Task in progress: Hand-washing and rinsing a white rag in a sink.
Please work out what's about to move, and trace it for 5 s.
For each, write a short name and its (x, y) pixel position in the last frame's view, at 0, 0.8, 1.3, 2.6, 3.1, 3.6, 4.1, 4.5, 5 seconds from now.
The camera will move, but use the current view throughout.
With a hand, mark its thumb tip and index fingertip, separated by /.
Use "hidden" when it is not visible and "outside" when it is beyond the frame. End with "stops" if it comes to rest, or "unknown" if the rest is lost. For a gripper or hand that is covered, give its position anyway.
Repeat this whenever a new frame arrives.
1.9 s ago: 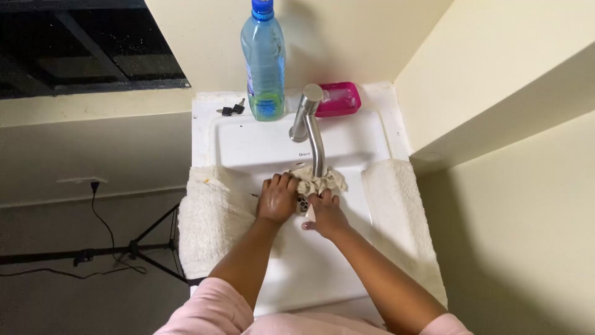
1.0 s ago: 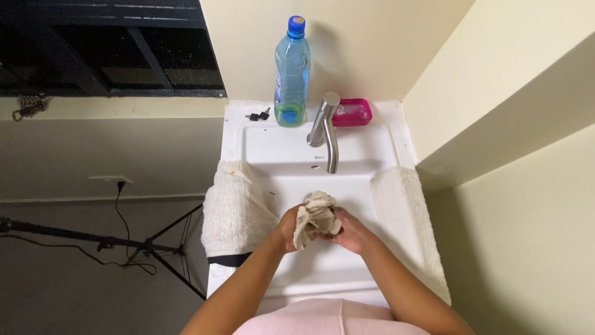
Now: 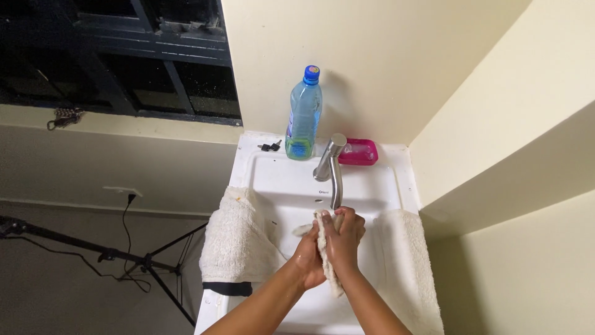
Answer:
white rag: (324, 249) (306, 252) (312, 267) (341, 266) (325, 283) (319, 286) (340, 229) (313, 259) (301, 233)
left hand: (321, 221)/(345, 224) (320, 214)/(333, 232) (320, 249)/(323, 231) (321, 253)/(321, 231) (321, 183)/(328, 199) (323, 204)/(331, 214) (314, 189)/(298, 176) (298, 232)/(301, 238) (268, 183)/(279, 190)
right hand: (318, 220)/(330, 214) (304, 242)/(313, 235) (339, 238)/(337, 244) (364, 228)/(360, 208) (303, 220)/(318, 226) (324, 205)/(321, 210) (385, 155)/(377, 177) (330, 247)/(334, 242) (327, 256)/(326, 241)

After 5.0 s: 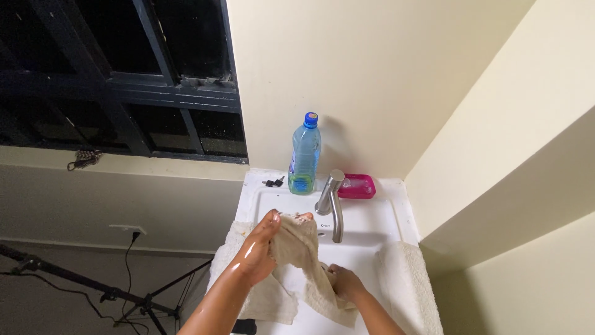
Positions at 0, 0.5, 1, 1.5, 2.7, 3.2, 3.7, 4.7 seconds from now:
white rag: (305, 261) (317, 228) (310, 278) (323, 263) (325, 241) (298, 262) (285, 286) (292, 281)
cream bar of soap: hidden (381, 276) (337, 262) (355, 246) hidden hidden hidden hidden
left hand: (275, 211)/(285, 218) (284, 182)/(297, 186) (334, 244)/(330, 237) (322, 236)/(313, 235) (304, 224)/(313, 234) (297, 249)/(312, 244) (272, 231)/(309, 239) (268, 217)/(319, 215)
right hand: (330, 286)/(329, 271) (390, 267)/(371, 267) (363, 250)/(329, 241) (342, 255)/(341, 240) (353, 202)/(349, 194) (276, 301)/(264, 281) (289, 243)/(299, 240) (282, 245)/(295, 244)

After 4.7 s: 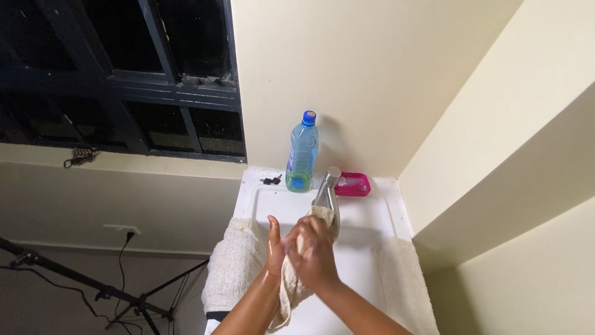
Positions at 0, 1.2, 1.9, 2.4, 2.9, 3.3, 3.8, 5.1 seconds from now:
white rag: (292, 274) (316, 267) (322, 258) (329, 246) (321, 236) (319, 251) (325, 243) (335, 274)
left hand: (268, 213)/(317, 211) (318, 251)/(319, 247) (291, 236)/(296, 241) (295, 207)/(312, 205) (318, 213)/(322, 200) (320, 215)/(319, 196) (312, 214)/(313, 215) (311, 215)/(317, 222)
right hand: (283, 239)/(295, 238) (323, 250)/(330, 246) (345, 236)/(351, 243) (373, 231)/(365, 233) (349, 227)/(334, 220) (342, 230)/(323, 232) (361, 200)/(354, 196) (315, 222)/(309, 226)

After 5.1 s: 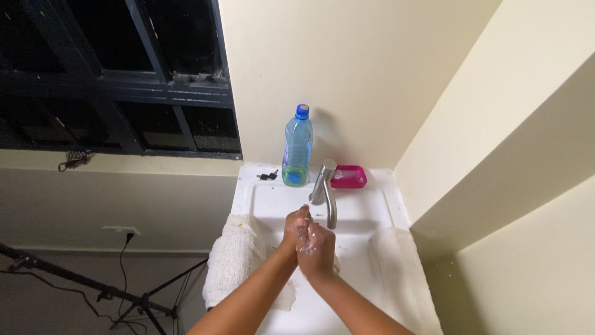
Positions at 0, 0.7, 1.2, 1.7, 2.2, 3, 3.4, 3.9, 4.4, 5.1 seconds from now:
white rag: (333, 265) (335, 246) (320, 266) (308, 281) (302, 287) (316, 247) (310, 258) (318, 248) (304, 273) (323, 243)
cream bar of soap: hidden hidden hidden hidden hidden (341, 227) (334, 233) (325, 241) (317, 249) hidden
left hand: (308, 208)/(314, 214) (325, 221)/(324, 225) (351, 176)/(346, 176) (342, 171)/(335, 177) (340, 171)/(334, 177) (336, 173)/(335, 176) (338, 173)/(335, 176) (339, 171)/(336, 175) (337, 172)/(336, 175) (342, 169)/(336, 174)
right hand: (310, 213)/(306, 218) (374, 202)/(368, 220) (329, 243)/(325, 246) (322, 233)/(320, 236) (301, 260)/(304, 244) (331, 228)/(339, 221) (313, 257)/(315, 237) (303, 251)/(314, 235) (304, 255)/(314, 248) (307, 263)/(313, 247)

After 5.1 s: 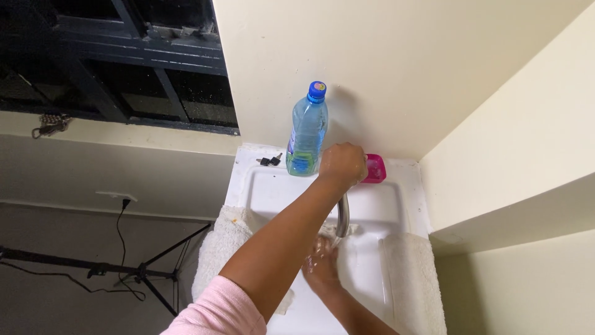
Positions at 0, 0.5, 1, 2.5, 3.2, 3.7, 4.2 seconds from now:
white rag: (332, 234) (329, 237) (310, 258) (327, 267) (313, 267) (310, 262) (307, 266)
right hand: (313, 256)/(320, 237) (317, 254)/(318, 236) (316, 244)/(306, 241) (319, 269)/(316, 255) (336, 258)/(332, 259) (312, 243)/(322, 233) (308, 242)/(322, 230)

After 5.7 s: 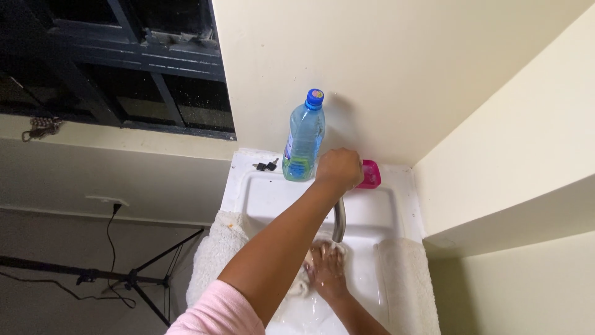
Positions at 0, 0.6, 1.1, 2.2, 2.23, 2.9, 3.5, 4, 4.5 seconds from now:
white rag: (305, 274) (310, 270) (326, 252) (343, 257) (338, 256) (332, 259) (332, 259) (332, 259) (337, 255)
left hand: (357, 165)/(351, 169) (357, 165)/(351, 169) (359, 166)/(354, 170) (359, 165)/(358, 169) (359, 164)/(357, 168) (357, 162)/(353, 168) (357, 159)/(348, 167) (362, 164)/(356, 167) (307, 269)/(299, 257)
right hand: (305, 263)/(313, 242) (314, 254)/(323, 236) (302, 275)/(299, 253) (307, 261)/(317, 245) (306, 268)/(311, 250) (309, 283)/(304, 261) (351, 175)/(356, 161) (293, 293)/(307, 255) (337, 265)/(327, 244)

